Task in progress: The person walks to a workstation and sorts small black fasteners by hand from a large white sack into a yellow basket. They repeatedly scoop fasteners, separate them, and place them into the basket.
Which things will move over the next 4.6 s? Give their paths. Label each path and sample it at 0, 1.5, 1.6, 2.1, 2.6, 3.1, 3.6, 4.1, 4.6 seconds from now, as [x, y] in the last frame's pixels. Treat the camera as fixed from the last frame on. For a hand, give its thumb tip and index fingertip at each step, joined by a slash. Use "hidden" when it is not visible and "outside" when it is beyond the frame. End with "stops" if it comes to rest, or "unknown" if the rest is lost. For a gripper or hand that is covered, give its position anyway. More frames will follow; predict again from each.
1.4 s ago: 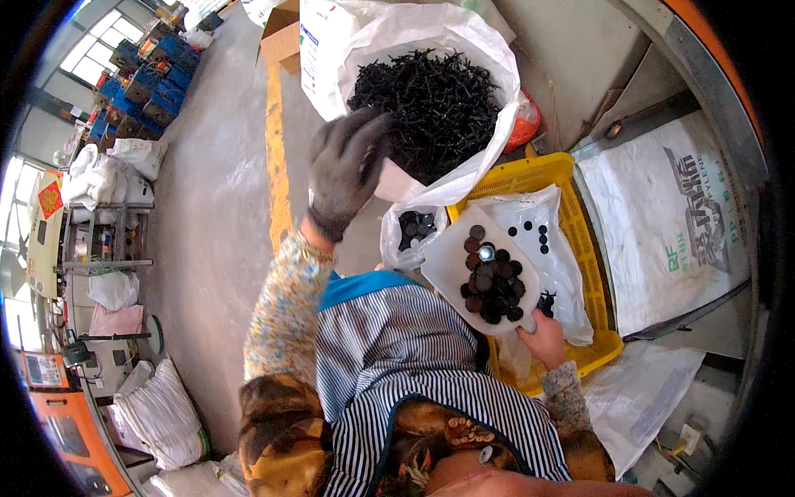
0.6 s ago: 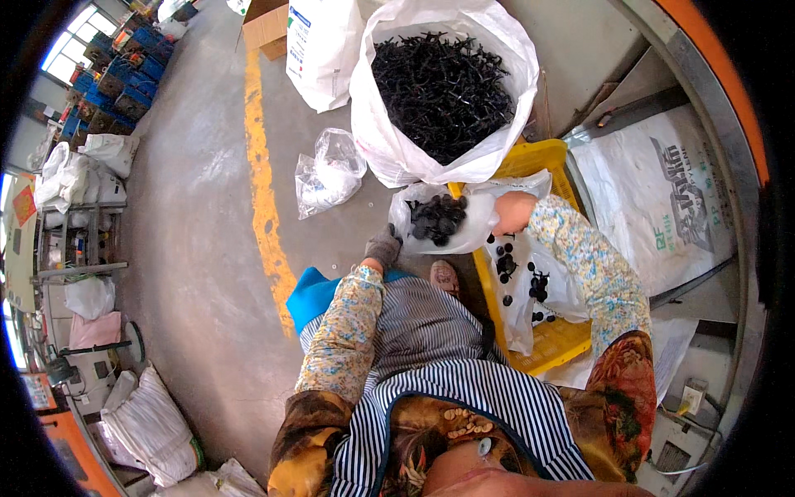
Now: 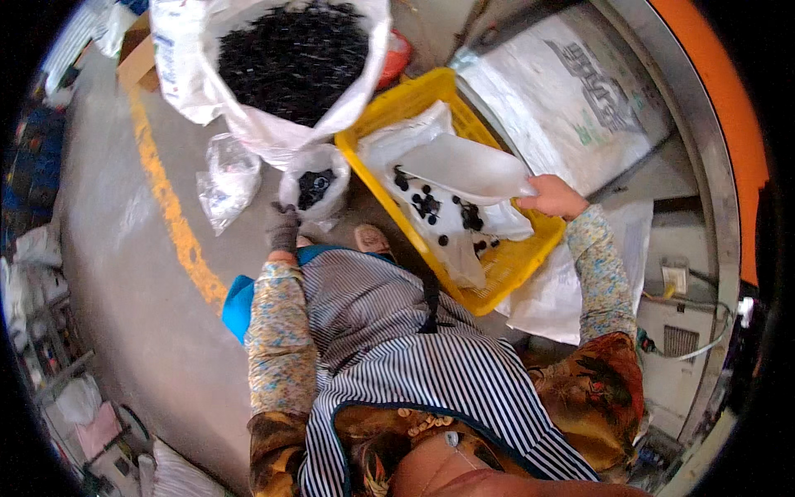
translucent white plastic scoop: [467, 170] [467, 248] [462, 241] [433, 214] [433, 214] [433, 214] [454, 218] [435, 209] [418, 187]
white plastic liner sheet: [441, 205] [441, 205] [441, 205] [432, 172] [419, 174] [416, 180] [429, 173] stops
batch of black plastic discs: [426, 205] [426, 205] [426, 205] [426, 205] [426, 205] [426, 205] [426, 205] [426, 205] [401, 153]
left hand: [287, 206]/[277, 203] [301, 233]/[296, 223] [301, 233]/[297, 223] [305, 230]/[302, 220] [305, 232]/[301, 221] stops
right hand: [517, 201]/[520, 191] [489, 270]/[494, 258] [483, 266]/[488, 254] [481, 195]/[484, 196] [449, 155]/[452, 157] [440, 151]/[441, 152] [485, 241]/[491, 226] [442, 229]/[449, 223] [430, 211]/[439, 205]

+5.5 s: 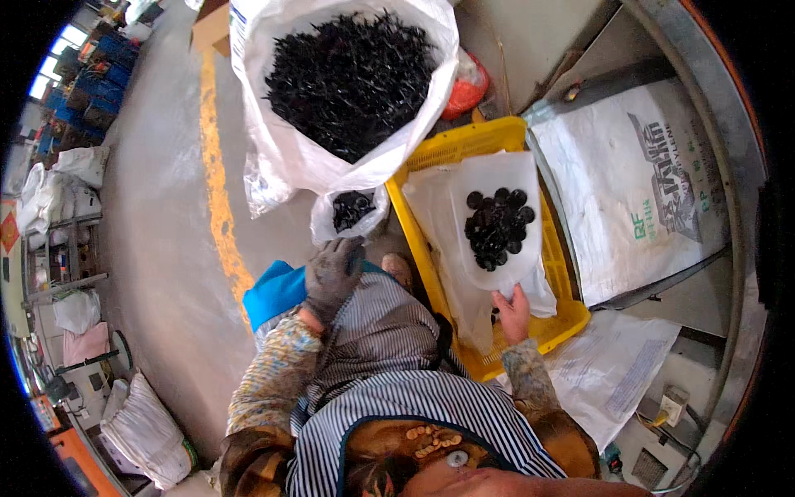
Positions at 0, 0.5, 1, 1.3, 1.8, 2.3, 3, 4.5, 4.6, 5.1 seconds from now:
translucent white plastic scoop: [499, 221] [375, 88] [334, 121] [322, 113] stops
batch of black plastic discs: [498, 227] [364, 111] [300, 153] [284, 173] stops
handful of black plastic sprues: hidden hidden hidden hidden hidden [336, 117] [323, 93] [320, 106] [327, 102] [304, 107]
left hand: [358, 256]/[357, 243] [378, 246]/[371, 221] [346, 234]/[333, 209] [351, 169]/[333, 124] [351, 122]/[350, 109] [346, 112]/[353, 85] [348, 105]/[338, 78] [339, 103]/[346, 86] [338, 103]/[347, 90] [300, 103]/[316, 89]
right hand: [493, 291]/[500, 281] [410, 187]/[423, 180] [411, 191]/[427, 169] [389, 158]/[373, 122] [392, 126]/[397, 100] [381, 123]/[378, 87] [396, 85]/[396, 68] [349, 105]/[349, 80] [348, 127]/[346, 99] [367, 128]/[371, 102]

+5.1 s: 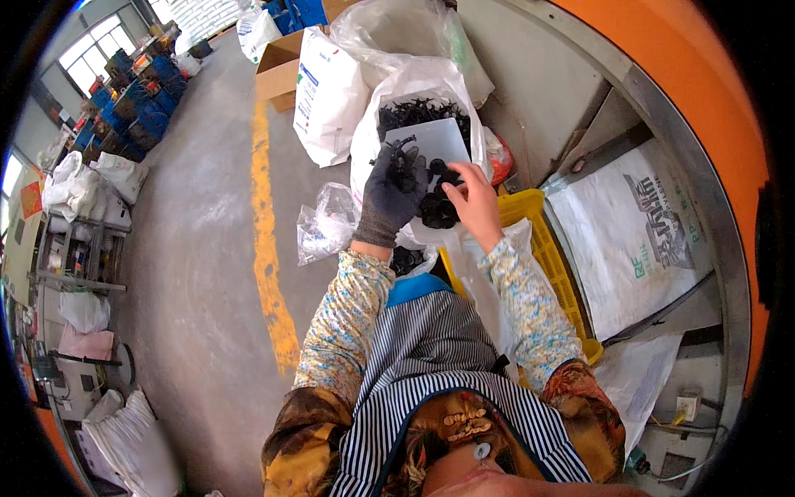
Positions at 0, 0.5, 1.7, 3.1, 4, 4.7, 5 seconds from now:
translucent white plastic scoop: [429, 171] [429, 171] [429, 171] [429, 171] [431, 183] [561, 232] [550, 240]
batch of black plastic discs: [439, 199] [439, 199] [439, 199] [439, 199] [435, 195] [564, 246] [554, 254]
handful of black plastic sprues: [401, 165] [404, 171] [406, 202] [407, 236] [373, 226] [415, 122] hidden
left hand: [398, 162]/[411, 154] [390, 164]/[421, 147] [376, 188]/[407, 167] [417, 227]/[418, 214] [348, 209]/[363, 193] [423, 121]/[417, 94] [419, 108]/[418, 87]
right hand: [445, 187]/[449, 169] [427, 202]/[433, 186] [441, 193]/[422, 177] [425, 211]/[423, 206] [449, 244]/[455, 245] [559, 301]/[562, 300] [547, 309]/[550, 306]

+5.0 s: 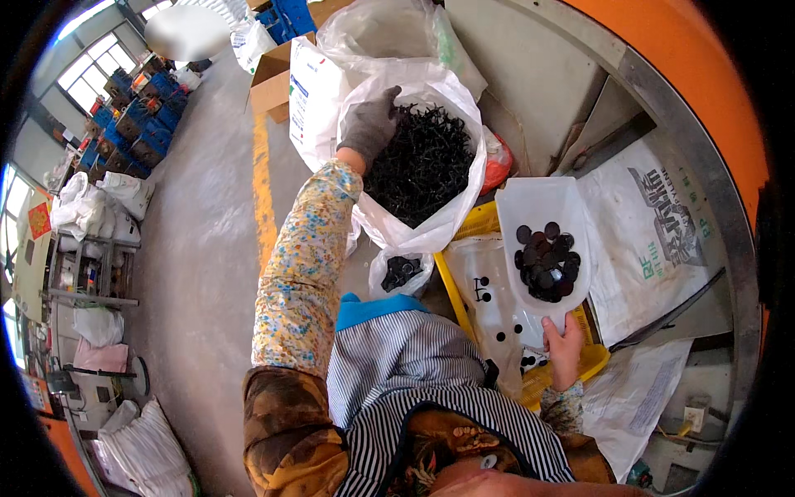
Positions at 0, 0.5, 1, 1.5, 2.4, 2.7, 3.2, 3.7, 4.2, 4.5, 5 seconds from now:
translucent white plastic scoop: [544, 246] [473, 302] [435, 290] [436, 287] [487, 290] stops
batch of black plastic discs: [547, 262] [483, 313] [440, 293] [394, 269] stops
left hand: [395, 116]/[393, 93] [406, 188]/[411, 165] [376, 218]/[380, 202] [386, 276]/[367, 260] [379, 293]/[376, 284] [378, 289]/[375, 275] [373, 285]/[368, 271] [371, 282]/[367, 267] [382, 267]/[377, 253] [404, 312]/[407, 300] [388, 277]/[387, 263]
right hand: [543, 319]/[547, 315] [506, 353]/[514, 344] [471, 314]/[483, 313] [472, 295]/[494, 295] [471, 303]/[475, 297] [405, 291]/[406, 285] [407, 283]/[409, 280] [408, 278]/[411, 277] [426, 273]/[426, 271] [434, 296]/[434, 296] [486, 257]/[489, 248]

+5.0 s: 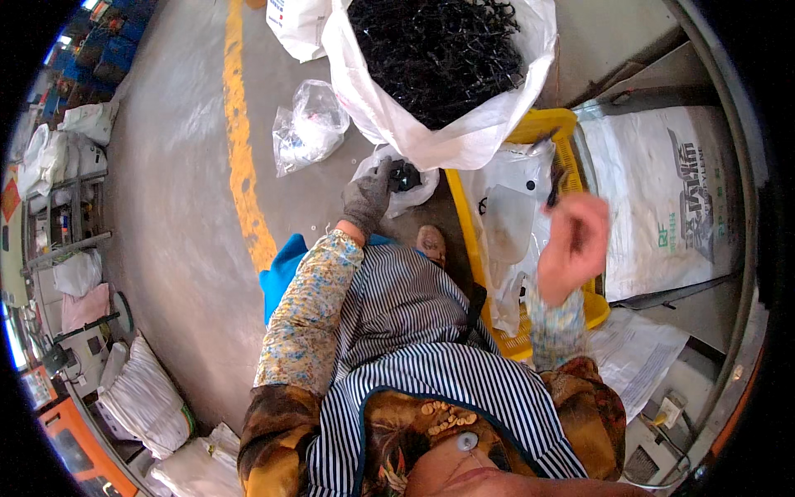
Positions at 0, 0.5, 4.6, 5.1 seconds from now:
left hand: [388, 184]/[388, 166] [373, 184]/[354, 174] [366, 211]/[360, 178] [366, 208]/[358, 173]
right hand: [546, 199]/[554, 189] [415, 209]/[414, 218] unknown

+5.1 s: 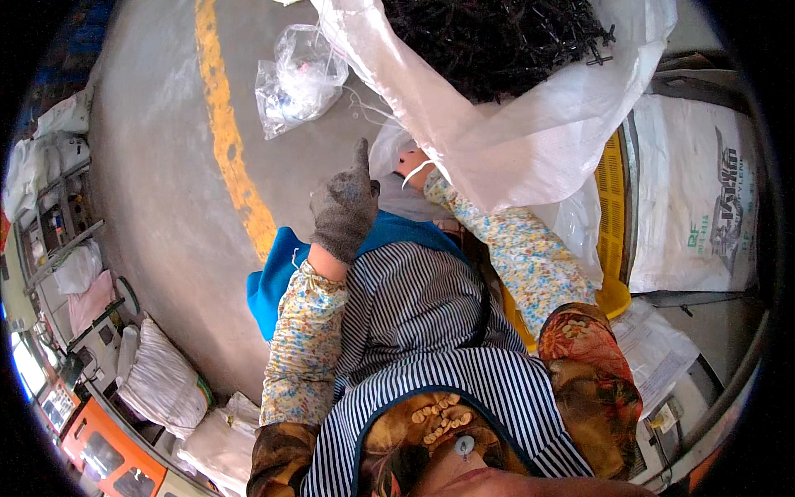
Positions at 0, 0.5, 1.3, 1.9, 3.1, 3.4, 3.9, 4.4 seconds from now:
small handful of black discs: hidden hidden [550, 266] [550, 266] [529, 257] [526, 256] [543, 265] [537, 244]
left hand: [372, 186]/[360, 144] [385, 172]/[359, 142] [350, 147]/[347, 144] [350, 220]/[332, 191] [354, 221]/[352, 192] [360, 222]/[358, 195] [358, 222]/[360, 198] [357, 225]/[358, 206]

